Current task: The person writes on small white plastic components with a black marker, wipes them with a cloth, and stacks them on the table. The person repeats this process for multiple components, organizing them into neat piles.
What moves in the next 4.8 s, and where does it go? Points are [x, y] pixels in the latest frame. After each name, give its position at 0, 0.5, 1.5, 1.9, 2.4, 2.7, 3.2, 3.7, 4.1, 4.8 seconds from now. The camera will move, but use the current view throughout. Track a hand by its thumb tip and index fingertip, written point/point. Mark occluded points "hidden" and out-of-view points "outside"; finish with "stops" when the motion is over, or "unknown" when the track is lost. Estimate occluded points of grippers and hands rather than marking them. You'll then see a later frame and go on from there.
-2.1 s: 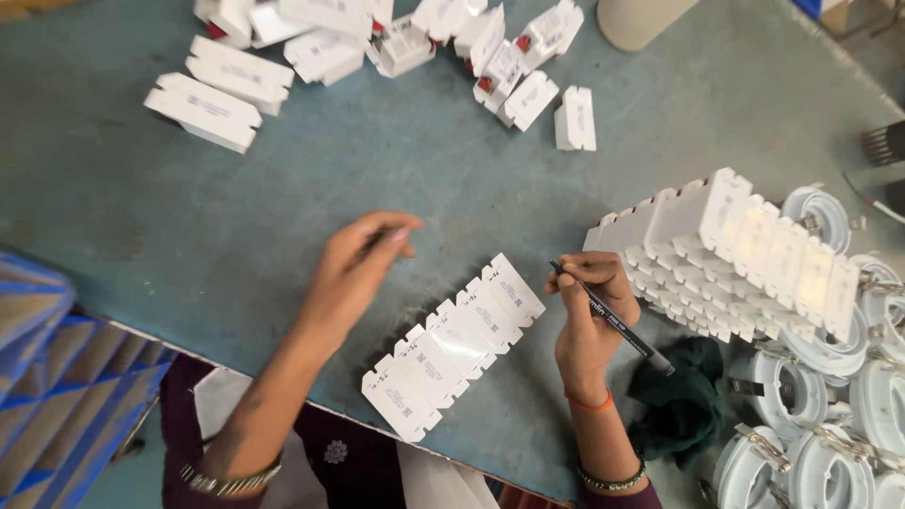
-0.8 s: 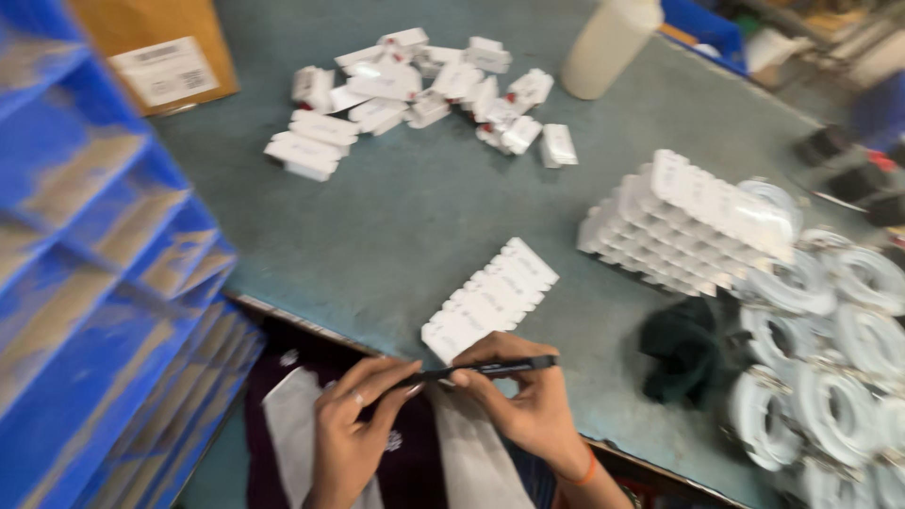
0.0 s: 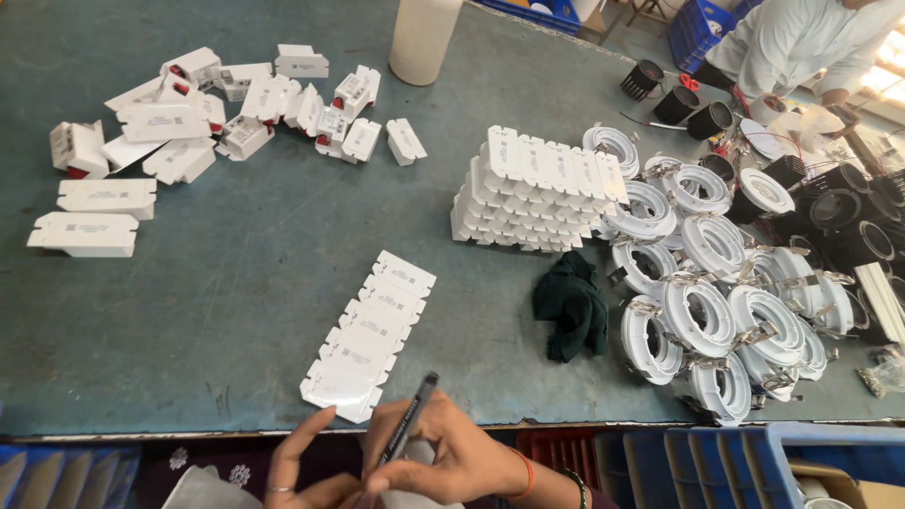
black marker: [406, 423] [504, 305] [537, 330] stops
row of white plastic components: [369, 336] [369, 336] [369, 336] [363, 329] [366, 325] [401, 281] [581, 124] [563, 155] [571, 148] [571, 148]
left hand: [371, 466]/[329, 396] [316, 439]/[291, 396] [353, 458]/[304, 420] [363, 421]/[308, 385] [380, 407]/[297, 356] [395, 387]/[310, 308] [531, 213]/[490, 130] [509, 209]/[486, 164] [458, 209]/[422, 138] [146, 263]/[132, 250]
right hand: [376, 482]/[381, 470] [496, 320]/[516, 325] [443, 277]/[439, 261] [418, 272]/[414, 266] [425, 273]/[423, 266] [474, 235]/[467, 221] [650, 134]/[642, 130] [627, 169]/[620, 171] [652, 147]/[653, 138] [306, 72]/[328, 46]

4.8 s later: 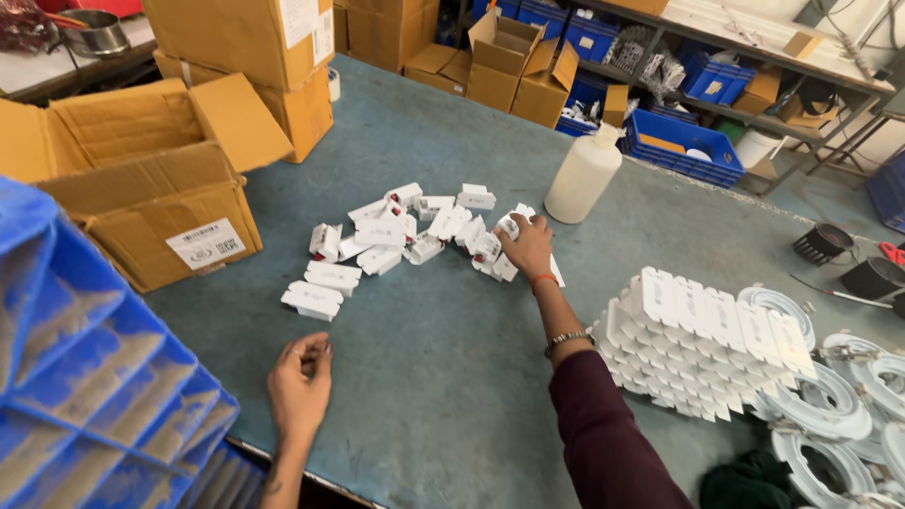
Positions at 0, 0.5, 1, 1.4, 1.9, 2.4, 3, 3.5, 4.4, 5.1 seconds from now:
white plastic component: [471, 233] [457, 258] [422, 322] [426, 322] [398, 363] [445, 449] [447, 456] [449, 442] [466, 489] [468, 492]
white plastic component: hidden hidden hidden [499, 363] [537, 411] [537, 402] [543, 420] [537, 432] [512, 453] [472, 458]
white plastic component: [505, 266] [488, 322] [466, 395] [478, 391] stops
white plastic component: [485, 250] [470, 295] [453, 350] stops
white plastic component: [515, 221] [505, 226] [480, 308] [483, 315] stops
left hand: [331, 336]/[326, 323] [333, 336]/[328, 329] [354, 355]/[347, 338] [427, 344]/[426, 284] [394, 353]/[397, 342] [441, 440]/[437, 423] [444, 485]/[439, 434] [447, 434]/[435, 431] [455, 508]/[463, 456] outside/[462, 427]
right hand: [480, 214]/[500, 196] [443, 226]/[462, 225] [429, 349]/[436, 304] [483, 377]/[492, 330] [563, 398]/[527, 383] [556, 388]/[523, 385] [528, 441]/[560, 412] [535, 447]/[547, 421] [512, 475]/[516, 448] [489, 412]/[473, 369]

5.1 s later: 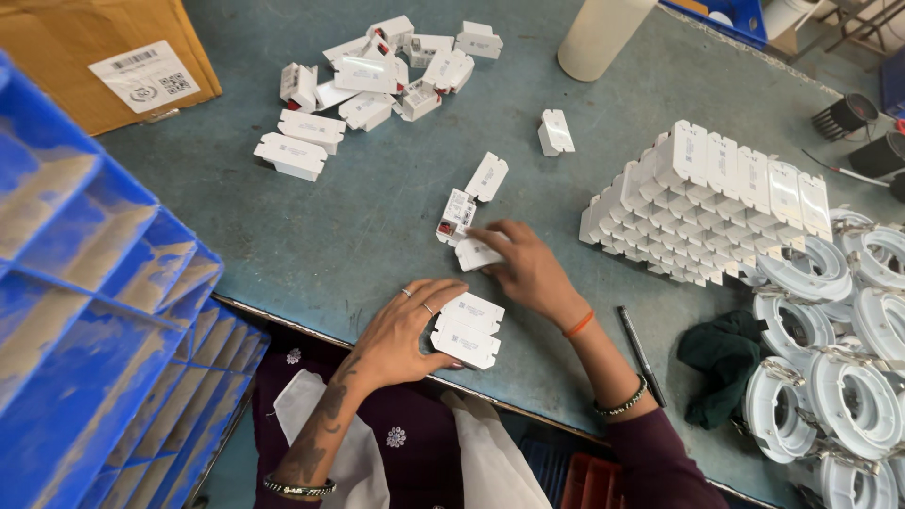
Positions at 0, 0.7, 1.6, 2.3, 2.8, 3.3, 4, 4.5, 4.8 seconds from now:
white plastic component: [479, 252] [539, 267] [479, 282] stops
white plastic component: [457, 216] [457, 216] [455, 217] [516, 225] [505, 251] [480, 257] stops
white plastic component: [486, 177] [486, 177] [486, 177] [486, 177] [486, 177] [486, 177] [489, 218] [492, 232] [497, 232]
left hand: [458, 365]/[464, 285] [458, 364]/[462, 290] [459, 368]/[456, 268] [460, 367]/[455, 270] [460, 367]/[454, 271] [461, 367]/[452, 267] [461, 367]/[447, 262] [438, 316]/[427, 232] [429, 247]/[431, 204]
right hand: [489, 274]/[474, 232] [562, 265]/[542, 245] [500, 232]/[455, 202] [507, 244]/[524, 214] [527, 268]/[508, 235] [506, 268]/[481, 246] [493, 234]/[485, 193] [509, 219]/[496, 190] [592, 293]/[608, 258]

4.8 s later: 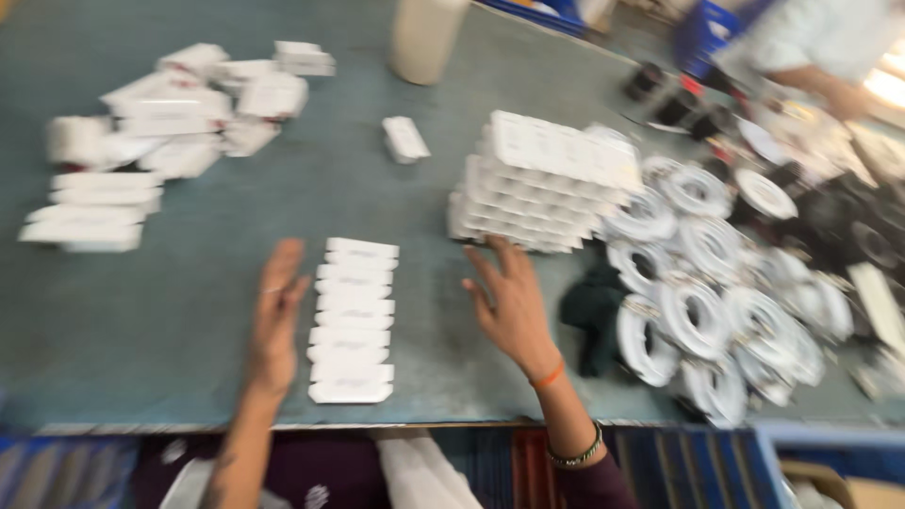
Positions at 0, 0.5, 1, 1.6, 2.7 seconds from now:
dark green cloth: [591, 311] [597, 290] [378, 280] [365, 361] [352, 369]
left hand: [288, 286]/[284, 238] [321, 343]/[281, 282] [397, 393]/[304, 350] [387, 394]/[287, 363] [378, 384]/[285, 362]
right hand: [474, 285]/[479, 248] [607, 278]/[606, 250] [365, 250]/[354, 216] [369, 397]/[332, 368] [394, 413]/[343, 388]

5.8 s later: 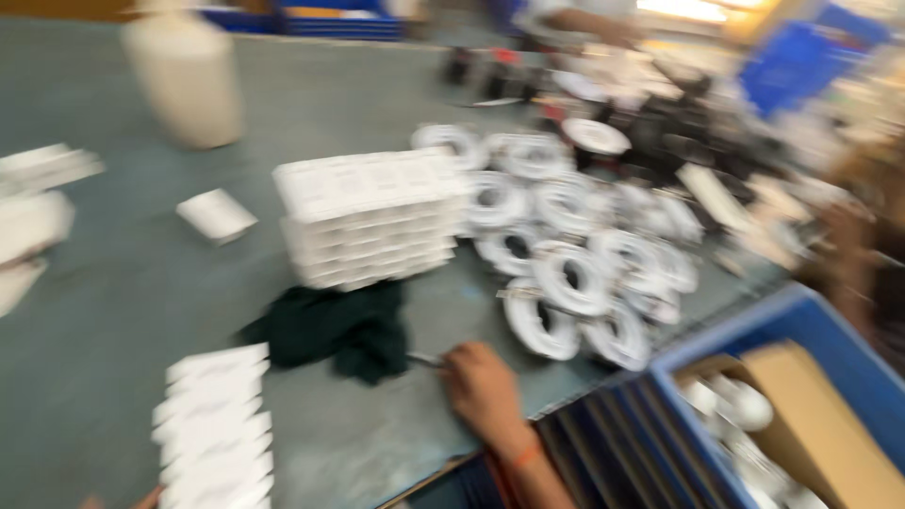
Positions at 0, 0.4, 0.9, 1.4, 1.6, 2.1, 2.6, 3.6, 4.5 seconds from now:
black marker: [428, 361] [443, 323] [389, 354] [395, 345] [405, 338] [405, 387] [472, 275] [308, 468] [318, 476]
right hand: [448, 371]/[450, 359] [461, 342]/[464, 334] [408, 364]/[402, 361] [414, 355]/[407, 356] [419, 353]/[411, 350] [384, 430]/[383, 407] [473, 280]/[461, 276] outside/[259, 504] outside/[265, 508]

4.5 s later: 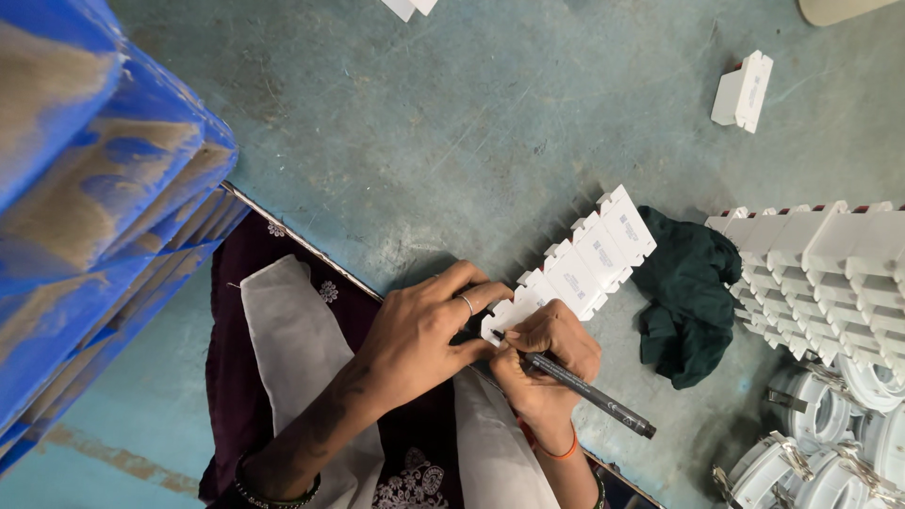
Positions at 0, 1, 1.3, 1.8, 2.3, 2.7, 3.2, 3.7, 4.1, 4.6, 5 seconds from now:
black marker: [575, 385] [584, 387] [582, 383] [582, 380] [586, 381] [587, 381] [627, 355] [602, 349] [601, 351] [603, 351] [618, 352]
white plastic component: [496, 331] [496, 333] [494, 332] [496, 332] [497, 333] [496, 332] [511, 346] stops
left hand: [487, 346]/[503, 288] [489, 348]/[502, 290] [487, 347]/[502, 289] [489, 347]/[502, 289] [491, 347]/[502, 290] [489, 346]/[502, 289] [501, 362]/[512, 281] [494, 356]/[518, 283] stops
right hand: [508, 344]/[525, 349] [514, 340]/[529, 347] [514, 335]/[528, 343] [517, 332]/[531, 340] [518, 331]/[532, 341] [518, 331]/[534, 341] [555, 320]/[570, 327] [539, 313]/[553, 319] [539, 313]/[553, 320] [540, 311]/[554, 317] [552, 316]/[566, 324]

